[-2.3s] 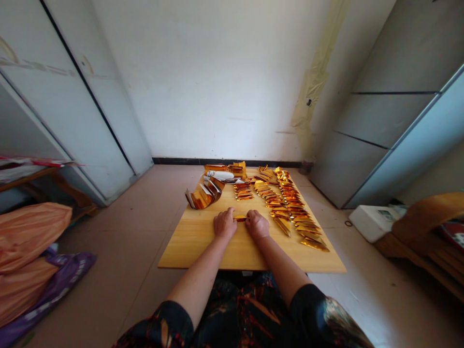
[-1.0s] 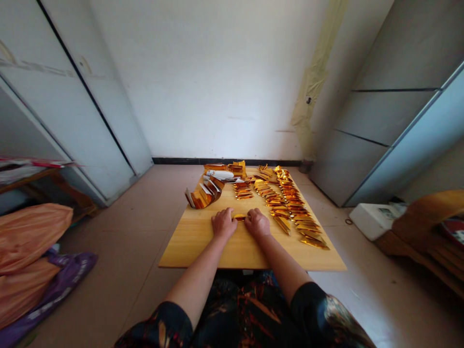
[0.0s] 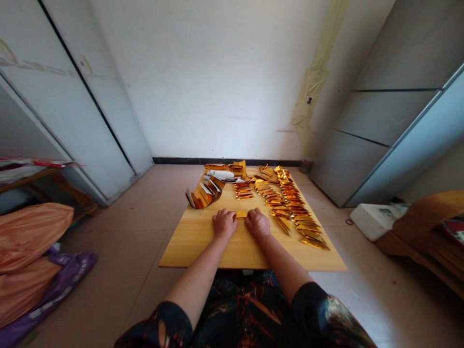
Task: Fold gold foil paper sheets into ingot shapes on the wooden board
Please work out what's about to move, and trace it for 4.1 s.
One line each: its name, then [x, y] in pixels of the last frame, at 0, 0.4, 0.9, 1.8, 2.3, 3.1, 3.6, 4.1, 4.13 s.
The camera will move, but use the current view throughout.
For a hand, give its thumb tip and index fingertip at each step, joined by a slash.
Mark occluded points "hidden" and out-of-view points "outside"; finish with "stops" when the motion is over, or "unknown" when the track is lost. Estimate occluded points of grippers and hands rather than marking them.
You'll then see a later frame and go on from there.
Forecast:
left hand: [234, 218]/[235, 215] [235, 219]/[237, 217] [239, 214]/[236, 214] [236, 221]/[240, 217] [234, 221]/[240, 221] [236, 223]/[236, 224] [234, 224]/[231, 227] [235, 222]/[238, 215] [235, 222]/[239, 214]

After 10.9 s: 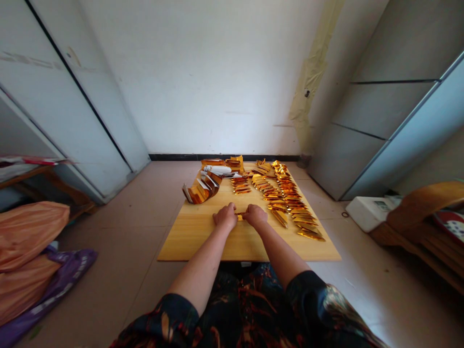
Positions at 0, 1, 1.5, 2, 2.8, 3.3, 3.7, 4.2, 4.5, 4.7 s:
gold foil paper sheet: [241, 217] [240, 218] [242, 216] [243, 202] [244, 193] stops
left hand: [234, 215]/[235, 210] [233, 221]/[234, 220] [234, 217]/[235, 218] [233, 207]/[232, 197] [231, 209]/[234, 202] [231, 209]/[234, 203] [231, 208]/[234, 203] [211, 201]/[211, 199] [199, 202]/[201, 203] [198, 201]/[202, 205]
right hand: [245, 215]/[247, 213] [246, 219]/[246, 216] [250, 217]/[249, 218] [251, 201]/[251, 204] [251, 193]/[251, 196] [250, 193]/[250, 195] [248, 194]/[249, 195] [236, 211]/[237, 215] stops

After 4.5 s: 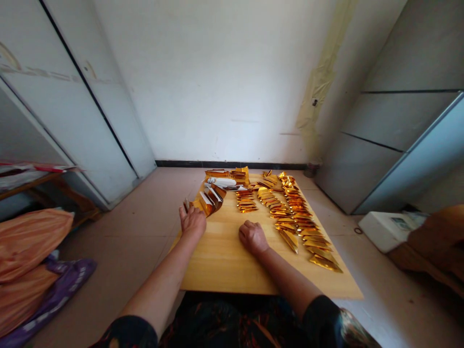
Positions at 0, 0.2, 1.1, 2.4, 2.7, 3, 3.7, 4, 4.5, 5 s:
gold foil sheet with white back: hidden hidden [195, 207] [240, 239] [243, 247] [244, 249] [250, 240] [249, 240] stops
left hand: [201, 218]/[204, 218] [201, 216]/[205, 220] [202, 215]/[206, 216] [231, 241]/[228, 227] [232, 246]/[233, 238] [229, 242]/[238, 236] [240, 239]/[243, 234] [237, 241]/[242, 226] [235, 239]/[239, 224] [235, 236]/[239, 222]
right hand: [241, 230]/[242, 235] [241, 230]/[242, 235] [241, 230]/[242, 234] [250, 244]/[241, 235] [248, 260]/[242, 254] [249, 264]/[245, 256] [259, 237]/[257, 228] [256, 233]/[252, 226] stops

